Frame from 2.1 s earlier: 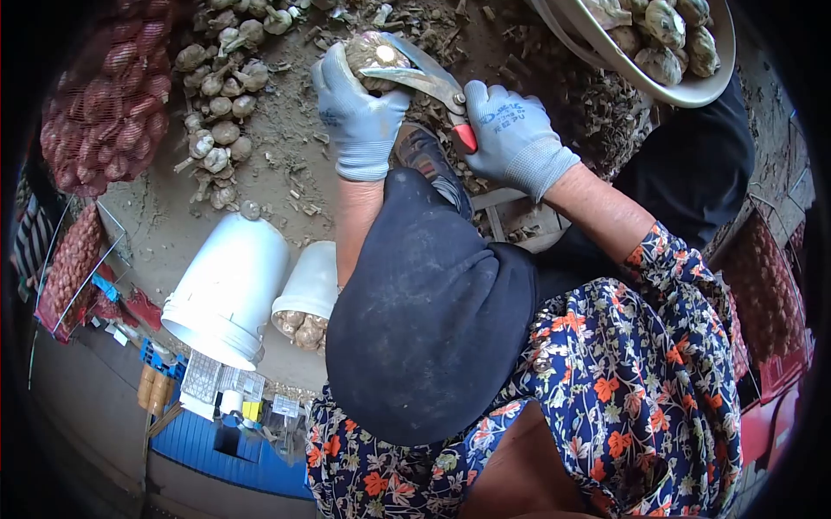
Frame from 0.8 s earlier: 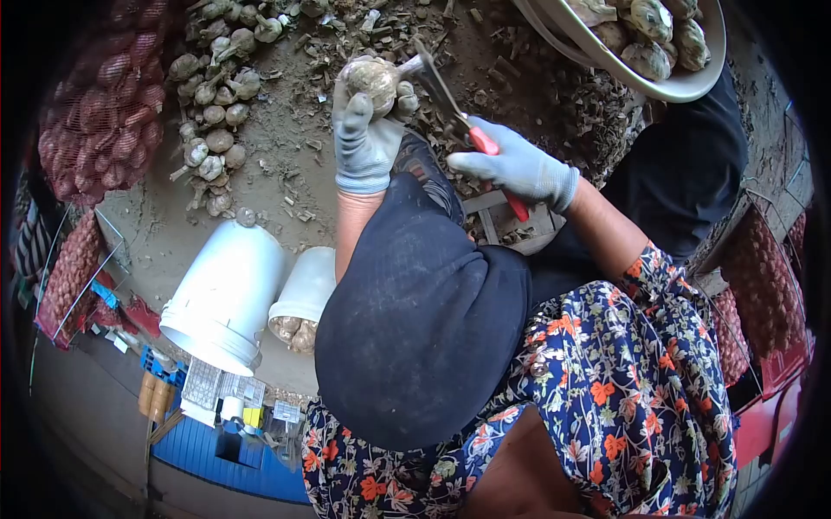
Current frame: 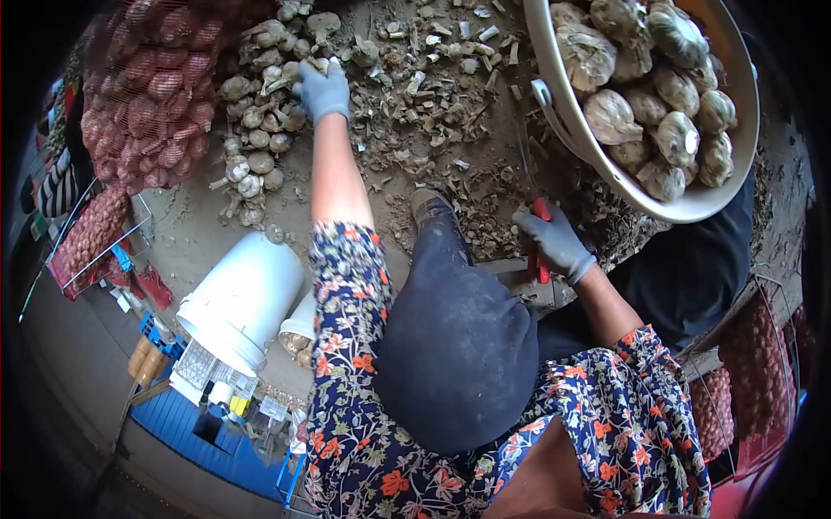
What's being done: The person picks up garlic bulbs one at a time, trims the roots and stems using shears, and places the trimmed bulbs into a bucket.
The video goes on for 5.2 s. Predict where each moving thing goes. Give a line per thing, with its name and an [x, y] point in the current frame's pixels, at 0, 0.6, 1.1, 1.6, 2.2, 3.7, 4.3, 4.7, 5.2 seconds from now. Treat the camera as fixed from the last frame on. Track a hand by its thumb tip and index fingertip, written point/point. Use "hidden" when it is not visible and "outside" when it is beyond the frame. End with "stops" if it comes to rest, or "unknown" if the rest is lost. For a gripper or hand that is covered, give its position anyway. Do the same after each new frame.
red-handled shears: [534, 191] [446, 164] [491, 196] [456, 194] [483, 199] [467, 154] [456, 179] [464, 188] [519, 191]
garlic bulb: [316, 67] [375, 127] [363, 164] [380, 180] [424, 184] hidden hidden hidden hidden
garlic bulb: hidden hidden hidden hidden hidden [399, 112] [366, 163] [390, 173] [622, 77]
left hand: [333, 67]/[301, 67] [388, 140]/[367, 111] [375, 172]/[352, 158] [397, 199]/[379, 159] [439, 205]/[434, 168] [435, 124]/[399, 98] [390, 179]/[360, 140] [408, 194]/[394, 148] [462, 73]/[434, 28]
right hand: [514, 219]/[522, 225] [445, 197]/[459, 171] [480, 226]/[497, 223] [460, 221]/[478, 194] [489, 229]/[503, 214] [459, 189]/[481, 177] [466, 209]/[478, 180] [476, 212]/[485, 184] [514, 213]/[529, 207]

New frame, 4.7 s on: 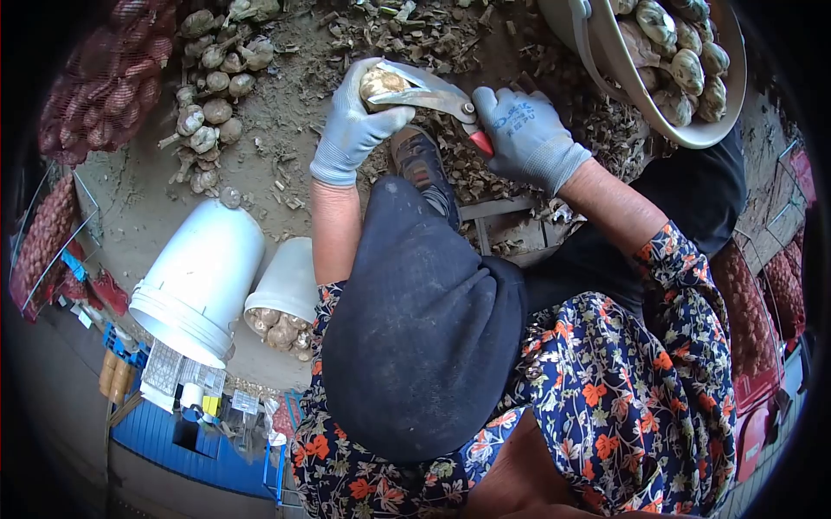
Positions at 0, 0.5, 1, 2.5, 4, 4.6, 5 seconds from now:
red-handled shears: [466, 109] [519, 119] [500, 90] [466, 99] [459, 53] [447, 87] [481, 131]
garlic bulb: [384, 88] [655, 3] hidden hidden hidden hidden hidden
garlic bulb: hidden hidden outside [387, 82] hidden hidden hidden
large garlic bulb: hidden hidden hidden hidden [354, 31] [367, 62] [335, 61]
left hand: [407, 110]/[389, 62] outside [397, 1]/outside [402, 101]/[389, 58] [389, 49]/[350, 1] [405, 72]/[343, 35] [348, 83]/[328, 36]
right hand: [479, 135]/[490, 105] [515, 140]/[528, 137] [499, 122]/[511, 104] [471, 125]/[488, 95] [470, 79]/[486, 56] [453, 109]/[469, 98] [468, 172]/[480, 151]

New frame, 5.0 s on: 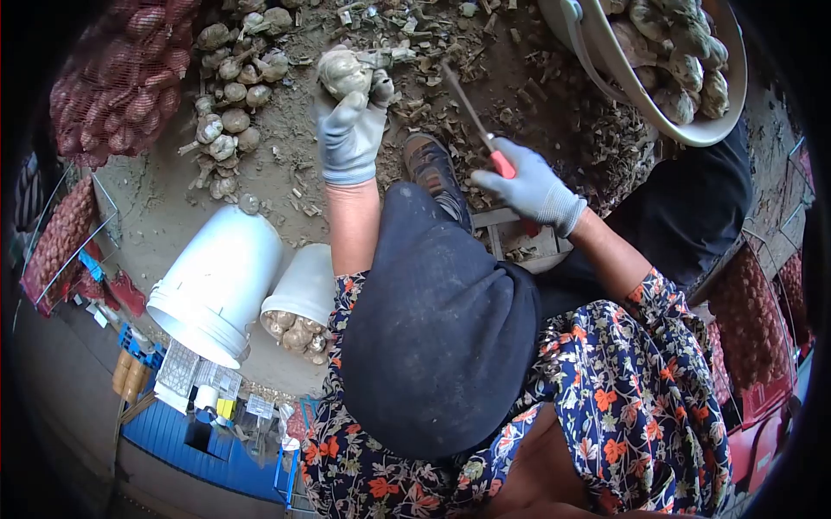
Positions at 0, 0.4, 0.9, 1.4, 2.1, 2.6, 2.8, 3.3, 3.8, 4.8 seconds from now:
red-handled shears: [487, 139] [479, 102] [522, 121] [513, 119] [469, 85] [474, 72] [481, 77] [501, 91] [517, 125] [455, 60]
large garlic bulb: [345, 74] [402, 70] [653, 33] [635, 29] stops
garlic bulb: hidden hidden hidden outside [367, 26] [381, 55] [396, 66] [425, 79] hidden hidden
left hand: [358, 95]/[337, 51] [426, 95]/[406, 44] [602, 15]/outside outside [399, 41]/[361, 9] [424, 84]/[371, 26] [426, 87]/[394, 32] [452, 109]/[433, 62] unknown
right hand: [476, 178]/[488, 158] [463, 142]/[477, 147] [509, 152]/[520, 165] [499, 143]/[506, 149] [455, 120]/[477, 121] [485, 95]/[497, 62] [491, 103]/[506, 79] [516, 123]/[525, 101] [519, 144]/[536, 138] [464, 87]/[468, 56]

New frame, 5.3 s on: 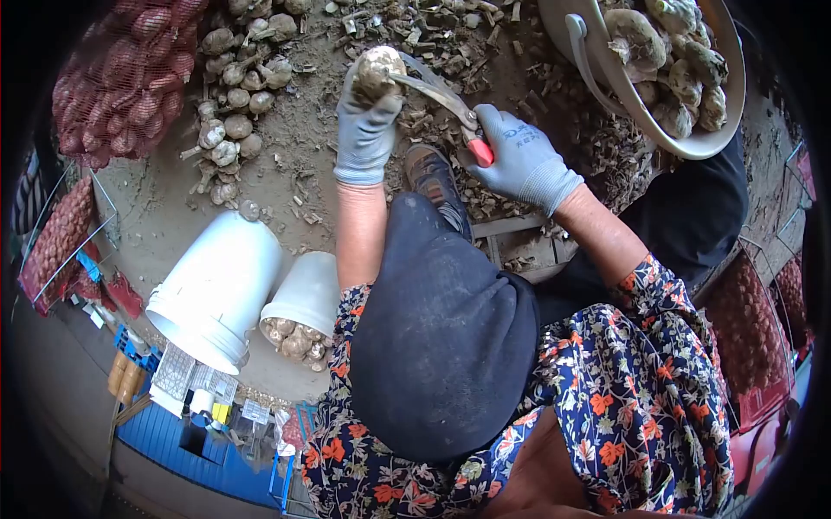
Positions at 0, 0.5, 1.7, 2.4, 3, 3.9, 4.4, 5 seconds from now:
red-handled shears: [469, 119] [480, 112] [501, 124] [530, 137] [482, 119] [459, 116] [485, 131] [491, 149]
garlic bulb: [379, 73] [401, 77] [432, 105] hidden hidden hidden hidden hidden
garlic bulb: hidden hidden hidden hidden [315, 47] [372, 128] [386, 127] [376, 110]
left hand: [397, 103]/[373, 56] [436, 98]/[389, 51] [459, 121]/[432, 81] outside [331, 46]/[315, 36] [388, 161]/[391, 103] [393, 149]/[403, 114] [388, 129]/[375, 91]
right hand: [467, 157]/[484, 126] [479, 145]/[500, 112] [512, 153]/[524, 127] [529, 165]/[547, 157] [487, 144]/[500, 131] [482, 129]/[466, 96] [489, 151]/[498, 136] [481, 185]/[497, 164]

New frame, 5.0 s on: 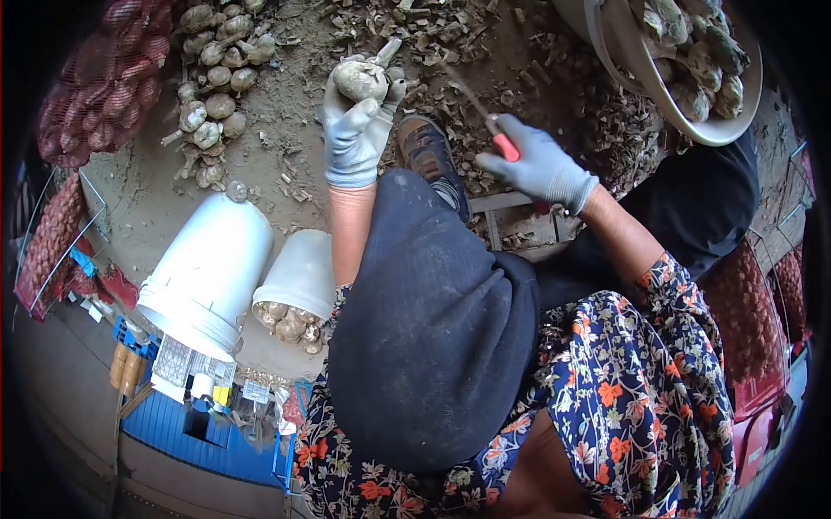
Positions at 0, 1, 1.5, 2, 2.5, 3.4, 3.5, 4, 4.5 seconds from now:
red-handled shears: [490, 121] [514, 129] [543, 117] [474, 100] [427, 80] [440, 61] [460, 84] [458, 98] [437, 109]
garlic bulb: hidden hidden hidden [237, 51] [302, 61] [328, 74] [314, 78] [285, 101] hidden
garlic bulb: hidden hidden hidden hidden [231, 88] [231, 88] [231, 88] [231, 88] [250, 92]
right hand: [479, 160]/[496, 137] [489, 144]/[500, 154] [524, 146]/[531, 151] [463, 130]/[482, 125] [441, 109]/[448, 80] [446, 81]/[467, 68] [455, 112]/[476, 96] [444, 130]/[463, 135] [437, 136]/[456, 121]

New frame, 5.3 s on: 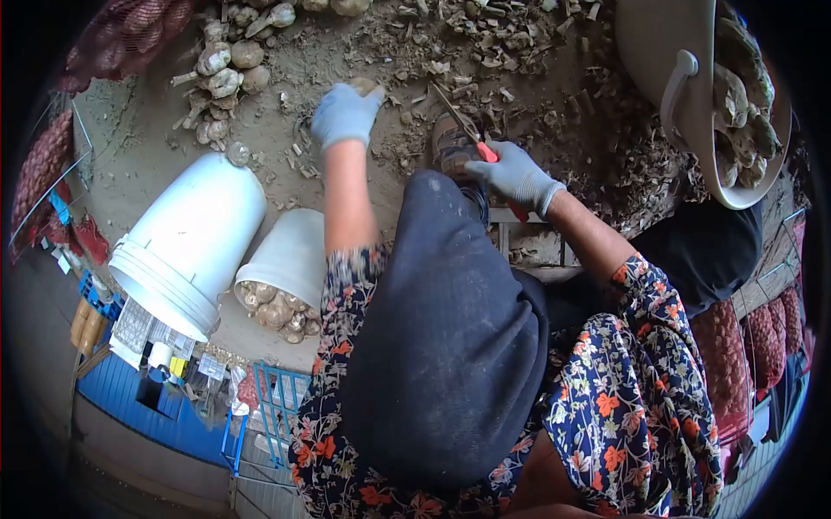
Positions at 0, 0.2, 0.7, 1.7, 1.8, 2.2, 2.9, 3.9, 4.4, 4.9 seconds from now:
red-handled shears: [476, 140] [489, 139] [491, 125] [584, 154] [580, 156] [579, 146] [524, 73] [565, 128] [579, 147] [585, 166]
garlic bulb: [362, 90] [363, 81] [393, 73] hidden hidden hidden hidden hidden hidden hidden
large garlic bulb: hidden hidden hidden hidden hidden [541, 12] [429, 21] [492, 79] [510, 89] [542, 146]
left hand: [379, 95]/[350, 97] [390, 96]/[340, 88] [405, 88]/[382, 57] unknown
right hand: [465, 169]/[476, 170] [481, 168]/[491, 167] [491, 154]/[512, 136] [585, 174]/[592, 168] [582, 172]/[589, 166] [577, 167]/[585, 162] [524, 111]/[538, 81] [564, 157]/[588, 130] [577, 176]/[600, 148] [587, 200]/[602, 178]

